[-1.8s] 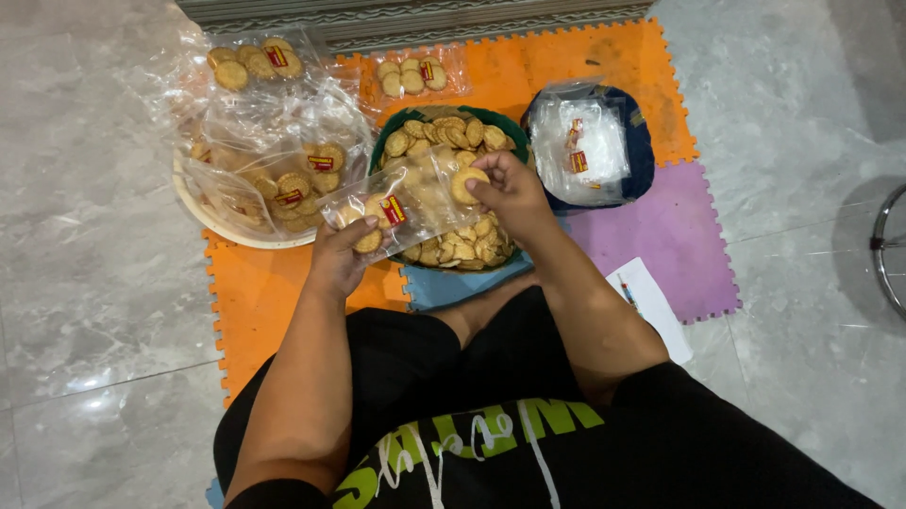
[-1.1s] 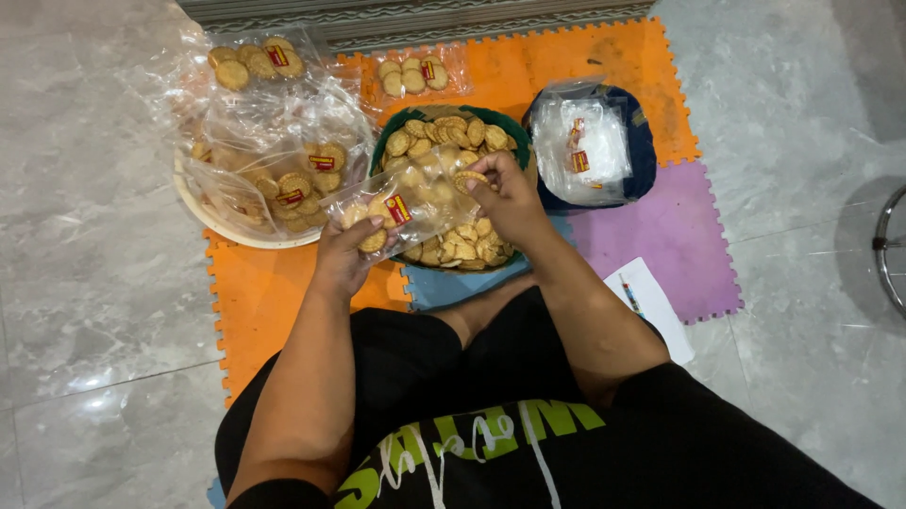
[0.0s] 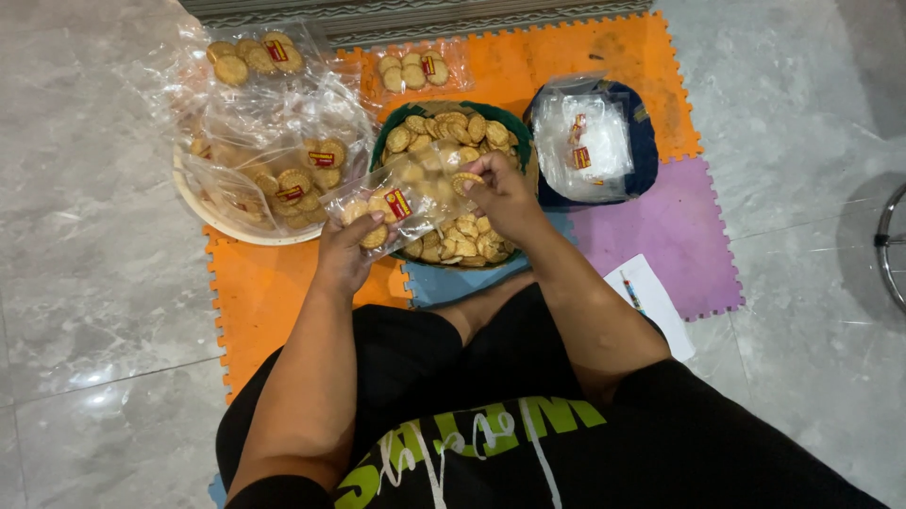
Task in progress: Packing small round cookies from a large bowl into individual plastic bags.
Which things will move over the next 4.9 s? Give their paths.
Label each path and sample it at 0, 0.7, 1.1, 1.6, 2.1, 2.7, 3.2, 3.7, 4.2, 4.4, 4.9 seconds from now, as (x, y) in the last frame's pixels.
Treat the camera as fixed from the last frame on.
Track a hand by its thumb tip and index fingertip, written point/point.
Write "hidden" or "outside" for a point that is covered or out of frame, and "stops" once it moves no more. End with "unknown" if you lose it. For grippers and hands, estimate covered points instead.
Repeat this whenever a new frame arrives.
clear plastic cookie bag with red label: (403, 201) (407, 204) (408, 205) (416, 209) (419, 214) (422, 212) (420, 211) (423, 216) (424, 215) (424, 217) (418, 207)
small round cookie: (469, 181) (471, 185) (467, 188) (457, 199) (451, 213) (438, 218) (431, 219) (421, 227) (417, 229) (417, 234) (410, 225)
left hand: (378, 216)/(367, 206) (378, 220)/(370, 207) (382, 218)/(374, 205) (396, 235)/(381, 209) (399, 232)/(386, 217) (403, 225)/(391, 214) (395, 216)/(387, 209) (396, 217)/(390, 207) (403, 223)/(392, 212) (406, 226)/(395, 216) (397, 222)/(385, 206)
right hand: (466, 183)/(474, 174) (468, 176)/(476, 168) (466, 190)/(474, 159) (467, 208)/(458, 178) (459, 227)/(445, 189) (450, 223)/(438, 195) (454, 221)/(447, 196) (458, 226)/(441, 213) (472, 232)/(441, 206) (469, 237)/(445, 216) (468, 215)/(449, 192)

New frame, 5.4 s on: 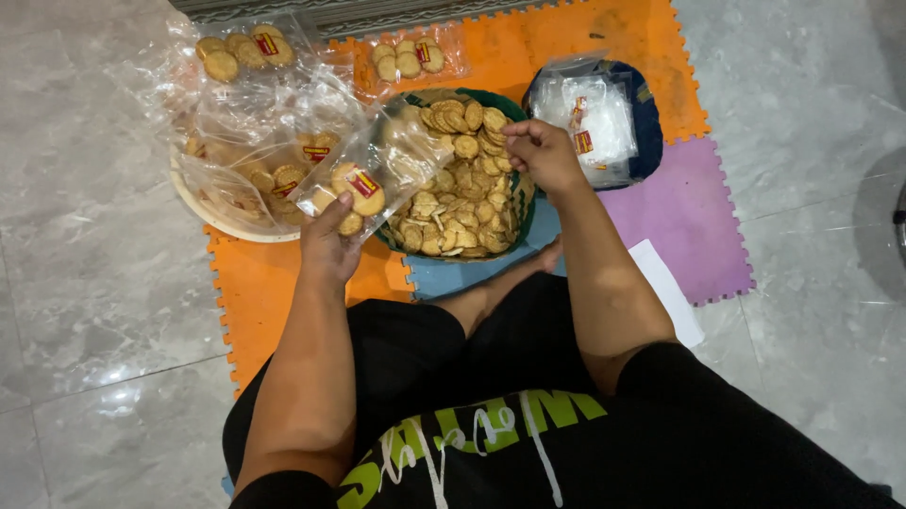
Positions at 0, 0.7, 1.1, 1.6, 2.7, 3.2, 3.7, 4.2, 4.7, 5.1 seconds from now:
clear plastic cookie bag with red label: (374, 175) (374, 173) (380, 177) (386, 186) (402, 196) (402, 196) stops
small round cookie: (367, 199) (369, 200) (374, 206) (378, 212) (390, 219) stops
small round cookie: hidden hidden hidden (505, 141) (475, 157) (478, 155) (487, 158) (479, 157) (486, 154) (483, 163)
left hand: (345, 200)/(337, 191) (348, 199)/(338, 191) (355, 203)/(344, 195) (360, 209)/(350, 200) (373, 216)/(362, 204) stops
right hand: (511, 140)/(504, 130) (480, 185)/(466, 168) (478, 162)/(466, 131) (509, 153)/(512, 126) (484, 158)/(488, 141) (485, 157)/(485, 138) (488, 152)/(492, 146) (474, 161)/(480, 154) (488, 154)/(491, 147) (482, 165)/(485, 145)

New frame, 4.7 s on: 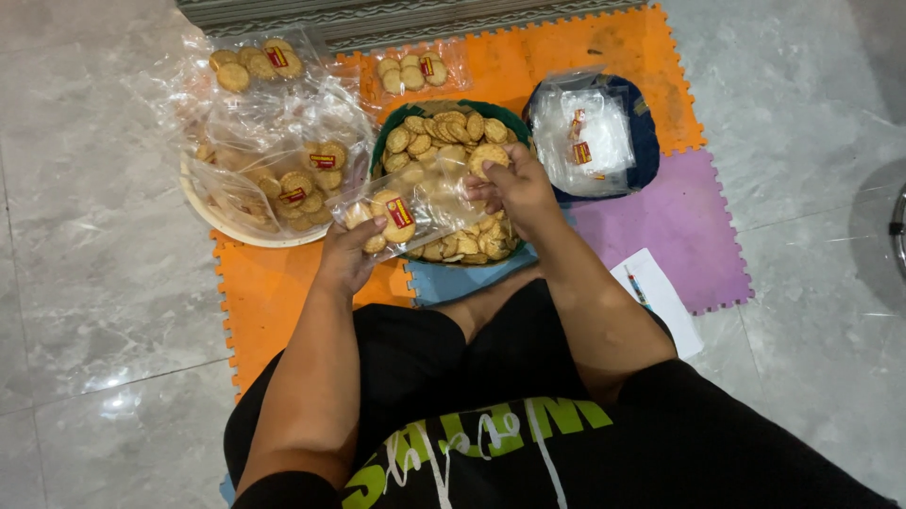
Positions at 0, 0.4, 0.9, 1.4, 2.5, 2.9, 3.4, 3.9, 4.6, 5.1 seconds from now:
clear plastic cookie bag with red label: (409, 206) (410, 207) (409, 208) (408, 208) (419, 210) (417, 210) (417, 209) (419, 209) (438, 225) (402, 229)
small round cookie: (399, 228) (399, 228) (396, 227) (395, 227) (413, 227) (411, 229) (413, 228) (417, 229) (437, 246) (410, 251)
small round cookie: (488, 161) (485, 170) (484, 176) (473, 191) (444, 207) (438, 198) (439, 201) (435, 195) (438, 209) (387, 223)
left hand: (383, 224)/(371, 210) (380, 225)/(370, 211) (381, 221)/(370, 205) (379, 221)/(369, 207) (395, 222)/(387, 209) (395, 221)/(386, 210) (399, 222)/(390, 211) (402, 226)/(394, 213) (378, 214)/(398, 203) (396, 235)/(399, 226)
right hand: (490, 161)/(494, 154) (484, 172)/(487, 153) (484, 177)/(480, 155) (485, 185)/(472, 170) (458, 220)/(450, 188) (458, 216)/(450, 176) (451, 215)/(449, 176) (451, 209)/(457, 181) (474, 212)/(465, 197) (498, 155)/(496, 145)

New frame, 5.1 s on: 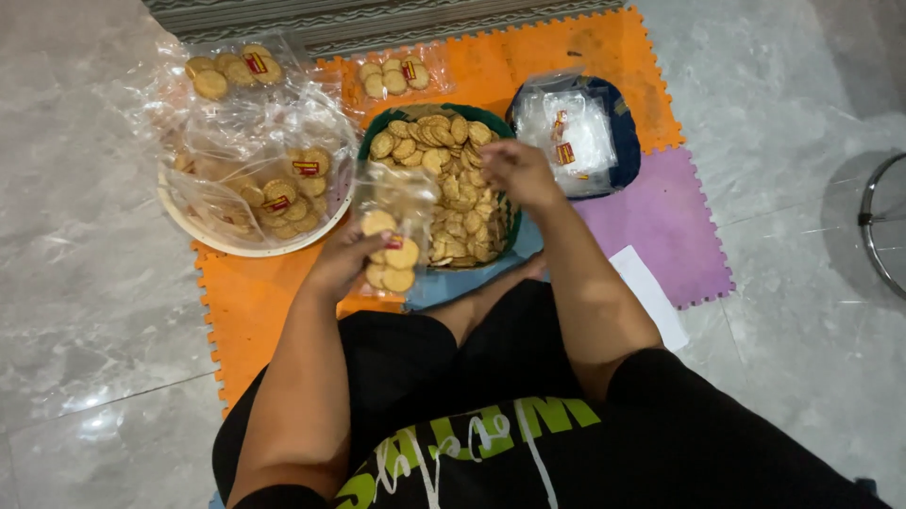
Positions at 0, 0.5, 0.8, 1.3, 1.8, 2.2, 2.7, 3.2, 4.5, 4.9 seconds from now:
clear plastic cookie bag with red label: (394, 232) (362, 209) (361, 208) (364, 207) (388, 215) (413, 235) (424, 247) stops
small round cookie: (402, 253) (383, 227) (381, 225) (384, 225) (400, 233) (420, 252) (427, 265) (427, 273) stops
small round cookie: (378, 226) (350, 208) (345, 206) (350, 206) (372, 212) (398, 227) (412, 238) stops
small round cookie: hidden hidden hidden hidden (490, 163) (471, 164) (454, 179) (459, 191) (445, 234) (440, 244)
left hand: (387, 238)/(390, 229) (360, 224)/(360, 213) (355, 222)/(354, 212) (360, 222)/(357, 211) (390, 229)/(381, 217) (417, 242)/(409, 234) (428, 258)/(421, 248) (429, 263)/(423, 253) (430, 268)/(427, 240) (432, 265)/(429, 240)
right hand: (486, 156)/(483, 146) (486, 183)/(483, 182) (484, 196)/(486, 194) (482, 201)/(481, 183) (490, 181)/(497, 149) (478, 168)/(487, 151) (461, 176)/(463, 154) (464, 181)/(451, 170) (448, 230)/(436, 212) (447, 239)/(443, 224)

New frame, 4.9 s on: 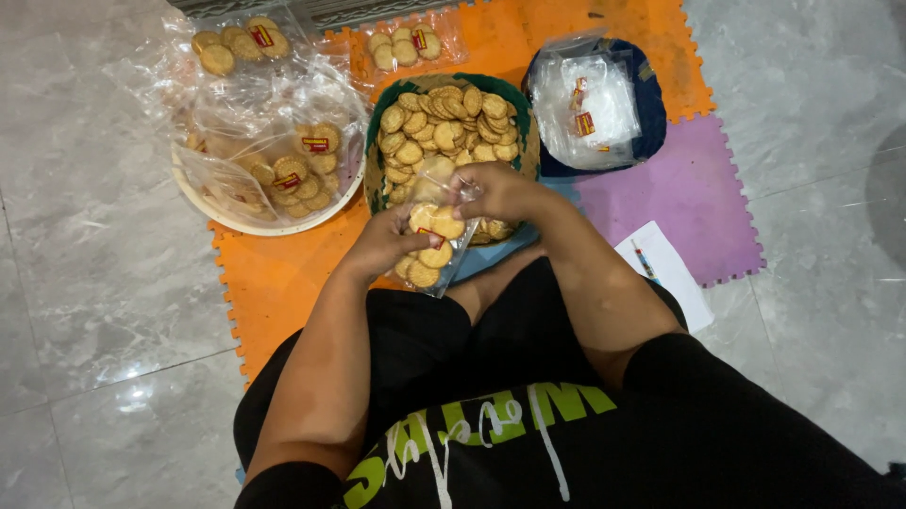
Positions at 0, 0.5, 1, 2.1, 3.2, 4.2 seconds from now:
clear plastic cookie bag with red label: (435, 230) (438, 241) (445, 210) (438, 222) stops
small round cookie: (436, 253) (438, 262) (455, 228) stops
small round cookie: (447, 222) (451, 235) (449, 199) (444, 209) stops
left hand: (438, 243)/(435, 218) (447, 240)/(445, 212) (432, 187)/(428, 172) (408, 179)/(411, 184) (423, 182)/(422, 187) (421, 182)/(418, 186)
right hand: (454, 217)/(450, 201) (458, 228)/(449, 218) (446, 178)/(450, 153) (449, 169)/(451, 171) (436, 187)/(444, 176) (438, 180)/(443, 175)

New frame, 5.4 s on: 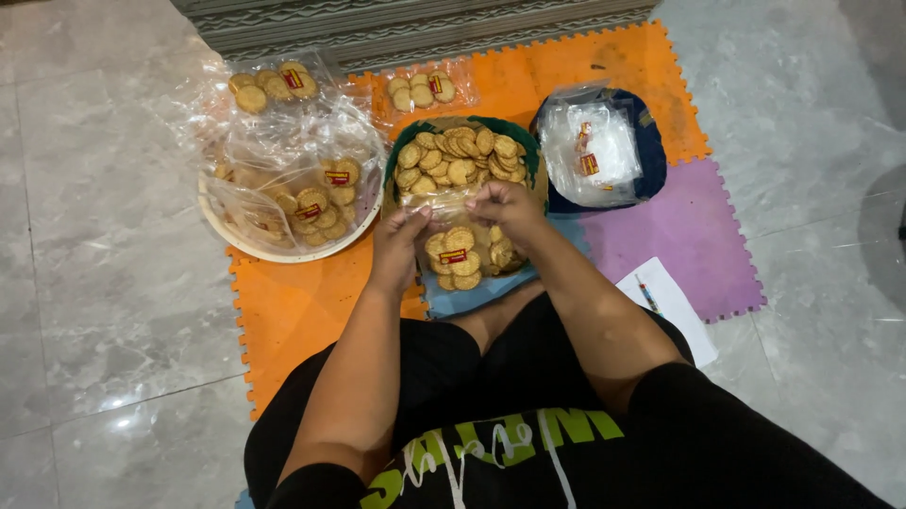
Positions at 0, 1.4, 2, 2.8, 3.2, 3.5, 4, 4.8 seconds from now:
clear plastic cookie bag with red label: (452, 246) (496, 144) (283, 101) (273, 97) (250, 104) stops
left hand: (429, 209)/(429, 215) (455, 219)/(452, 231) (471, 237)/(471, 247) (474, 255)/(476, 258) (478, 248)/(480, 249) (468, 247)/(473, 252) (495, 313)/(470, 319) (369, 297)/(358, 292)
right hand: (467, 207)/(474, 207) (560, 147)/(568, 132) (351, 101)/(362, 65) (338, 121)/(344, 88) (328, 127)/(335, 94) (414, 143)/(415, 131) (615, 173)/(617, 168) (600, 141)/(601, 135)

